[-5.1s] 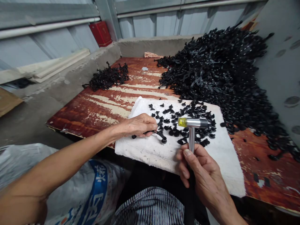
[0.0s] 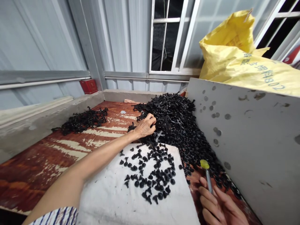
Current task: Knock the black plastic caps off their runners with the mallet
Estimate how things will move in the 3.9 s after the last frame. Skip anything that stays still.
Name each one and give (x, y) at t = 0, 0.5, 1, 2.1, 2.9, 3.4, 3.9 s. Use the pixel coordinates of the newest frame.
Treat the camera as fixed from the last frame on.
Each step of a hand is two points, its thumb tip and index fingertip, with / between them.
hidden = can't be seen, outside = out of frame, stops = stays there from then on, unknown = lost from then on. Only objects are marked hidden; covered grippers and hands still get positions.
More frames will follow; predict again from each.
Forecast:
mallet with yellow and black head: (210, 186) (213, 200) (213, 201) (211, 195) (216, 206) (216, 221) outside
black plastic runner: hidden hidden hidden hidden (138, 118) (219, 201) (223, 202)
left hand: (152, 125)/(154, 126) (142, 132)/(143, 132) (144, 132)/(147, 130) (136, 124)/(141, 127) (141, 118)/(142, 118) (197, 183)/(212, 198) (209, 190)/(230, 206)
right hand: (213, 187)/(205, 183) (214, 190)/(206, 185) (212, 192)/(208, 190) (212, 193)/(204, 186) (214, 198)/(207, 190) (222, 194)/(207, 183) (227, 200)/(213, 201)

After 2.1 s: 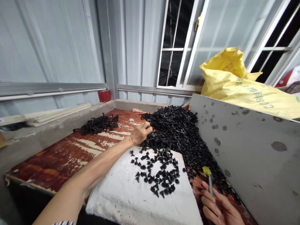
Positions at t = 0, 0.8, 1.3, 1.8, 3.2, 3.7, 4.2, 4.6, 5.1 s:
mallet with yellow and black head: (211, 191) (214, 198) (215, 211) outside (226, 216) (223, 220) (223, 221) stops
black plastic runner: hidden (150, 123) (214, 187) (219, 192) (222, 193) (222, 195) (223, 195) (221, 193) (216, 190)
left hand: (147, 129)/(151, 132) (152, 123)/(153, 123) (198, 175)/(209, 184) (207, 181)/(223, 192) (212, 180)/(225, 183) (216, 204)/(215, 192) (226, 200)/(216, 194) (233, 203)/(216, 195) (222, 190)/(210, 184)
right hand: (211, 187)/(205, 186) (212, 190)/(207, 187) (219, 187)/(208, 181) (223, 192)/(212, 194) (223, 191)/(221, 189) (225, 196)/(221, 190) (221, 196)/(216, 189) (220, 198)/(214, 191) (217, 194)/(211, 187)

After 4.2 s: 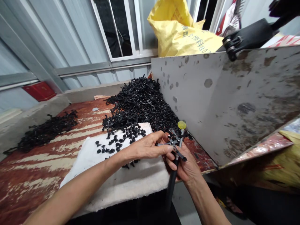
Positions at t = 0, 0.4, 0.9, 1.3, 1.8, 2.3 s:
black plastic runner: (174, 143) (172, 143) (168, 142) (168, 140) (169, 137) (160, 134)
left hand: (174, 147)/(169, 145) (177, 147)/(169, 146) (168, 141)/(164, 140) (164, 139)/(162, 136) (168, 138)/(163, 136) (157, 131)/(152, 130)
right hand: (172, 145)/(171, 140) (171, 147)/(170, 143) (169, 146)/(168, 141) (168, 146)/(167, 142) (172, 149)/(169, 147) (168, 146)/(170, 145)

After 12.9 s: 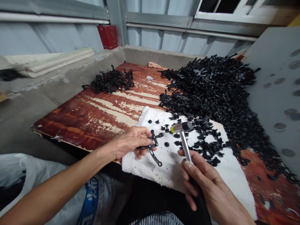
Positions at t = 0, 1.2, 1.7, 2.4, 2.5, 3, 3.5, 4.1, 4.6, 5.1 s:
mallet with yellow and black head: (189, 159) (193, 168) (190, 169) (187, 148) (197, 146) (181, 146) (190, 150) (186, 157) (203, 163) (203, 161)
black plastic runner: (152, 142) (155, 138) (154, 137) (153, 138) (154, 138) (152, 138) (164, 158) (156, 155) (156, 145) (157, 145)
left hand: (156, 141)/(150, 139) (157, 136)/(155, 136) (157, 137)/(155, 135) (155, 137)/(155, 136) (156, 137)/(155, 136) (154, 137)/(155, 138) (168, 156)/(165, 157) (170, 151)/(161, 151) (161, 138)/(160, 142) (162, 138)/(161, 142)
right hand: (182, 159)/(178, 156) (189, 169)/(180, 166) (187, 171)/(177, 165) (191, 158)/(179, 134) (197, 156)/(190, 129) (190, 160)/(175, 137) (177, 146)/(178, 147) (177, 154)/(177, 158) (195, 160)/(192, 163) (194, 159)/(192, 162)

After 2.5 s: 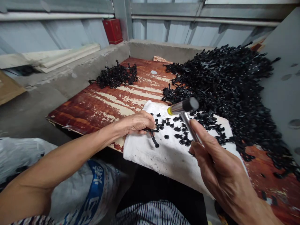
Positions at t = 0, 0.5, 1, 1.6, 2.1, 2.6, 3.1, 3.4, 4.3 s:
mallet with yellow and black head: (195, 136) (180, 138) (188, 141) (183, 147) (200, 153) (201, 152) (199, 152) (202, 154) (194, 149)
black plastic runner: (154, 129) (153, 130) (162, 148) (154, 145) (155, 136) stops
left hand: (156, 129)/(155, 128) (154, 129)/(155, 129) (166, 146)/(163, 147) (167, 141)/(160, 141) (161, 131)/(160, 134) (162, 131)/(160, 134) (161, 130)/(160, 134) (162, 130)/(159, 133) (167, 131)/(160, 131)
right hand: (194, 146)/(188, 120) (188, 152)/(174, 129) (174, 137)/(177, 138) (174, 144)/(174, 148) (192, 150)/(190, 154) (191, 149)/(189, 152) (191, 149)/(188, 153) (200, 163)/(198, 136) (202, 164)/(194, 137)

